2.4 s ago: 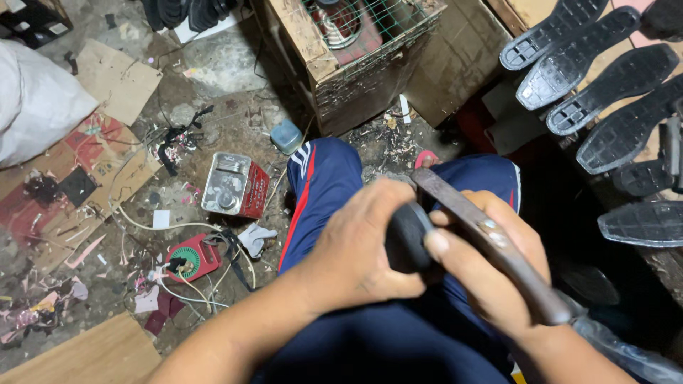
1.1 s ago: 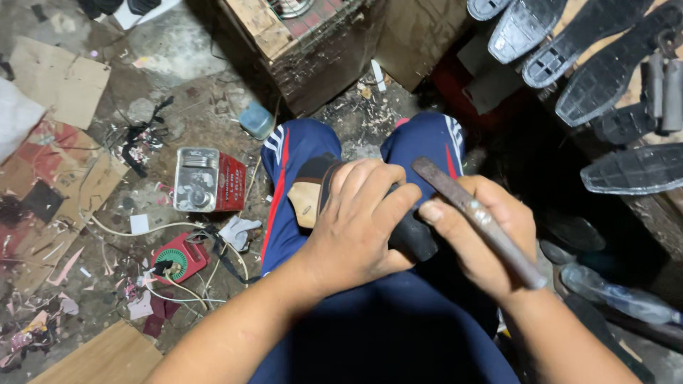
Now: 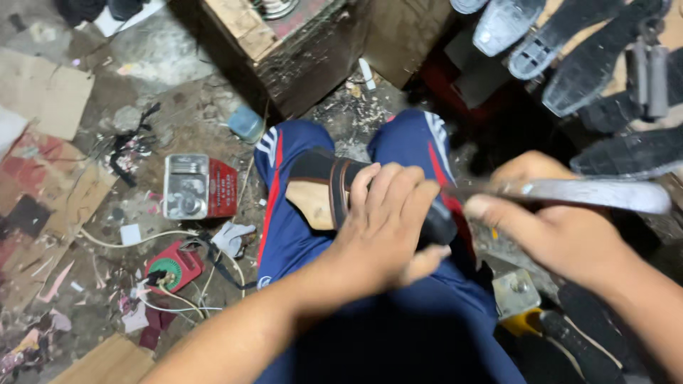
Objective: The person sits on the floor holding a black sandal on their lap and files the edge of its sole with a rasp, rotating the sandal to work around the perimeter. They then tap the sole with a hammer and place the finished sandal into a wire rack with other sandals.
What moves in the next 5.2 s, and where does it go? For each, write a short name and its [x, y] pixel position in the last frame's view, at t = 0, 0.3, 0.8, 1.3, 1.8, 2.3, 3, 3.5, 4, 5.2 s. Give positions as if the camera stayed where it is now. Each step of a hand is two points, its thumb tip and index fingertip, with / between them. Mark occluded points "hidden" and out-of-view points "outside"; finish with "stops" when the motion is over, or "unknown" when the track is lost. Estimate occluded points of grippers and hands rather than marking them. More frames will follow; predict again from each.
black shoe with brown trim on a wooden last: [361, 199] [359, 198] [351, 191] [364, 193] [364, 191] [360, 190] [358, 189] [345, 186] [346, 188] [338, 193]
cobbler's hammer with wooden handle: [544, 194] [532, 232] [503, 186] [501, 178] [529, 242] [491, 246] [509, 268] [447, 201] [462, 223] [495, 237]
left hand: [434, 248]/[431, 193] [425, 235]/[426, 197] [428, 234]/[421, 199] [424, 230]/[425, 163] [333, 143]/[299, 137] [335, 140]/[307, 139] [331, 142]/[301, 136] [323, 143]/[280, 129] [325, 139]/[282, 127] [311, 144]/[302, 129]
right hand: [478, 211]/[497, 202] [505, 227]/[498, 226] [452, 220]/[464, 216] [455, 189]/[453, 184] [493, 247]/[506, 211] [456, 234]/[458, 209] [469, 249]/[475, 244] [411, 205]/[429, 206] [433, 225]/[449, 213] [466, 237]/[475, 213]

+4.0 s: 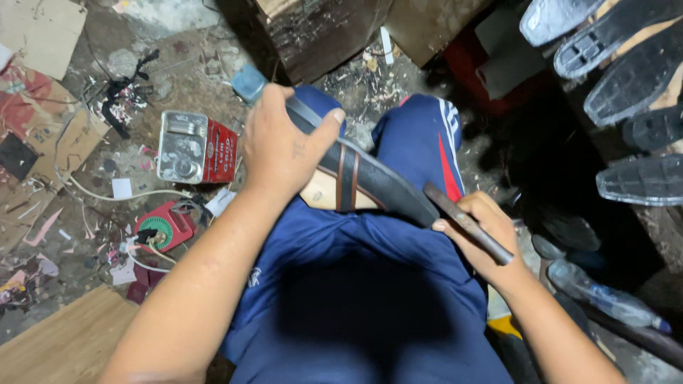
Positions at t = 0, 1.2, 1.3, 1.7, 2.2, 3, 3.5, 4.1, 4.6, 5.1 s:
black shoe with brown trim on a wooden last: [352, 173] [344, 179] [351, 182] [354, 177] [360, 178] [344, 166] [350, 179] [349, 176] [342, 190] [341, 187]
cobbler's hammer with wooden handle: [468, 224] [503, 244] [504, 209] [508, 205] [488, 176] [431, 120] [425, 118] [419, 85] [443, 146] [388, 179]
left hand: [337, 117]/[291, 97] [322, 122]/[313, 102] [326, 124]/[319, 102] [328, 119]/[322, 114] [338, 122]/[333, 113] [333, 115]/[325, 103] [326, 98]/[330, 123] [342, 106]/[344, 120] [342, 131]/[332, 124] [335, 98]/[337, 127]
right hand: [438, 222]/[457, 211] [471, 239]/[486, 217] [487, 232]/[497, 206] [480, 218]/[483, 217] [450, 199]/[460, 195] [388, 146]/[400, 140] [387, 155]/[402, 148] [380, 124]/[392, 115] [421, 178]/[413, 130] [379, 172]/[356, 136]

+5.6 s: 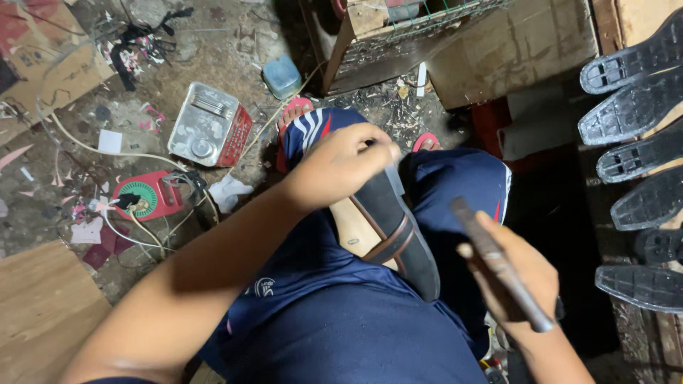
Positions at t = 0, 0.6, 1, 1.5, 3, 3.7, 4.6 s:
black shoe with brown trim on a wooden last: [384, 222] [420, 247] [424, 247] [415, 242] [393, 274] [396, 235] [392, 220]
cobbler's hammer with wooden handle: [499, 267] [514, 287] [554, 357] [516, 337] [562, 356] [544, 305] hidden
left hand: [391, 153]/[392, 153] [420, 286]/[462, 208] [432, 282]/[461, 212] [429, 265]/[455, 209] [410, 319]/[444, 262] [407, 268]/[432, 206] [389, 203]/[413, 178]
right hand: [469, 252]/[478, 223] [467, 276]/[478, 256] [476, 327]/[509, 277] [466, 295]/[465, 249] [493, 335]/[477, 283] [469, 263]/[486, 217] [403, 283]/[429, 252]

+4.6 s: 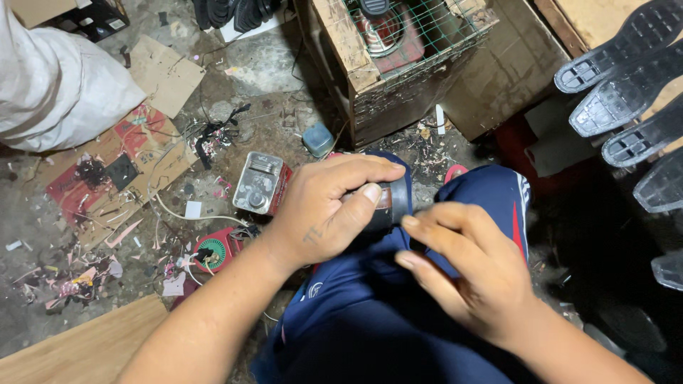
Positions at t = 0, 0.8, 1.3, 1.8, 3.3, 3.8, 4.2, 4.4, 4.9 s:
black shoe with brown trim on a wooden last: [380, 205] [391, 205] [417, 259] [412, 266] [382, 242] [388, 244] [394, 245] [397, 247] [364, 224]
cobbler's hammer with wooden handle: hidden hidden hidden hidden [507, 269] [507, 269] [507, 269] [507, 269] [491, 300]
left hand: [373, 190]/[392, 172] [388, 199]/[403, 177] [381, 230]/[388, 184] [353, 202]/[355, 197] [357, 178]/[323, 134] [385, 176]/[345, 127] [370, 159]/[365, 128] [368, 162]/[369, 127] [361, 180]/[366, 165]
right hand: [402, 260]/[411, 225] [397, 241]/[410, 225] [453, 267]/[454, 218] [496, 259]/[461, 248] [462, 303]/[437, 258] [458, 306]/[436, 263] [461, 306]/[438, 268] [465, 308]/[442, 269] [488, 334]/[504, 292]

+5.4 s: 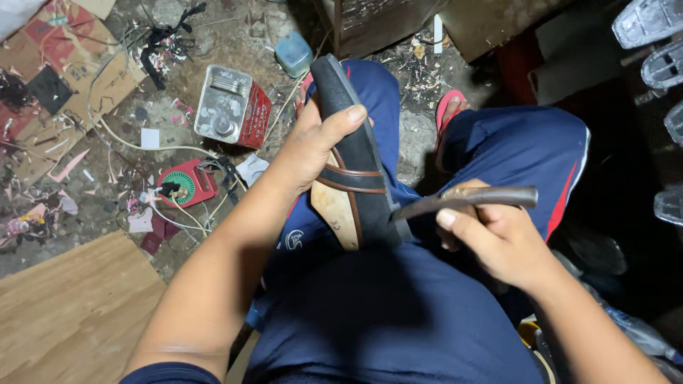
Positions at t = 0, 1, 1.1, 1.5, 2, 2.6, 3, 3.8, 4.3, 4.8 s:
black shoe with brown trim on a wooden last: [354, 165] [342, 160] [344, 159] [345, 158] [353, 156] [409, 133] [421, 162] [452, 111] [444, 158] [419, 129]
cobbler's hammer with wooden handle: [467, 202] [447, 182] [445, 176] [459, 169] [491, 249] hidden hidden [488, 249] [488, 249] [656, 209]
left hand: [359, 112]/[357, 98] [335, 113]/[341, 99] [341, 118]/[338, 95] [340, 102]/[350, 100] [345, 86]/[373, 101] [432, 191]/[417, 70] [428, 209]/[424, 102] [464, 168]/[449, 61] [413, 210]/[424, 146] [420, 125]/[431, 101]
right hand: [446, 222]/[445, 216] [415, 192]/[430, 185] [410, 193]/[424, 188] [429, 186]/[437, 180] [476, 265]/[498, 249] [477, 213]/[485, 167] [448, 209]/[468, 155] [481, 139]/[484, 103] [499, 228]/[530, 191] [564, 254]/[567, 238]

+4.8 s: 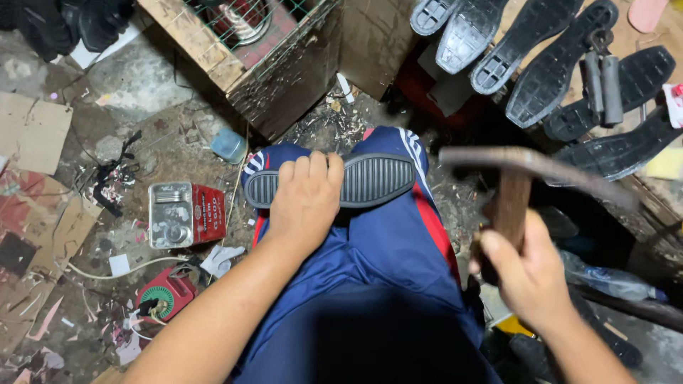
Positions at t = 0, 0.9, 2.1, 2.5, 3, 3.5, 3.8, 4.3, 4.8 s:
black shoe with brown trim on a wooden last: [331, 183] [333, 178] [342, 175] [344, 174] [346, 169] [343, 171] [344, 176] [349, 175] [340, 177]
cobbler's hammer with wooden handle: [514, 192] [532, 165] [497, 189] [396, 197] [362, 194] [467, 197] [582, 306] [445, 217] [664, 285]
left hand: [330, 180]/[331, 158] [332, 179]/[334, 154] [294, 175]/[287, 166] [298, 170]/[292, 161] [298, 161]/[291, 157] [332, 182]/[317, 153] [322, 196]/[326, 165] [328, 172]/[332, 157] [359, 183]/[392, 143]
right hand: [492, 245]/[492, 229] [487, 223]/[493, 216] [413, 222]/[419, 214] [394, 235]/[406, 230] [388, 239]/[407, 235] [452, 247]/[460, 223] [537, 313]/[530, 245] [441, 249]/[462, 245] [536, 253]/[510, 248]

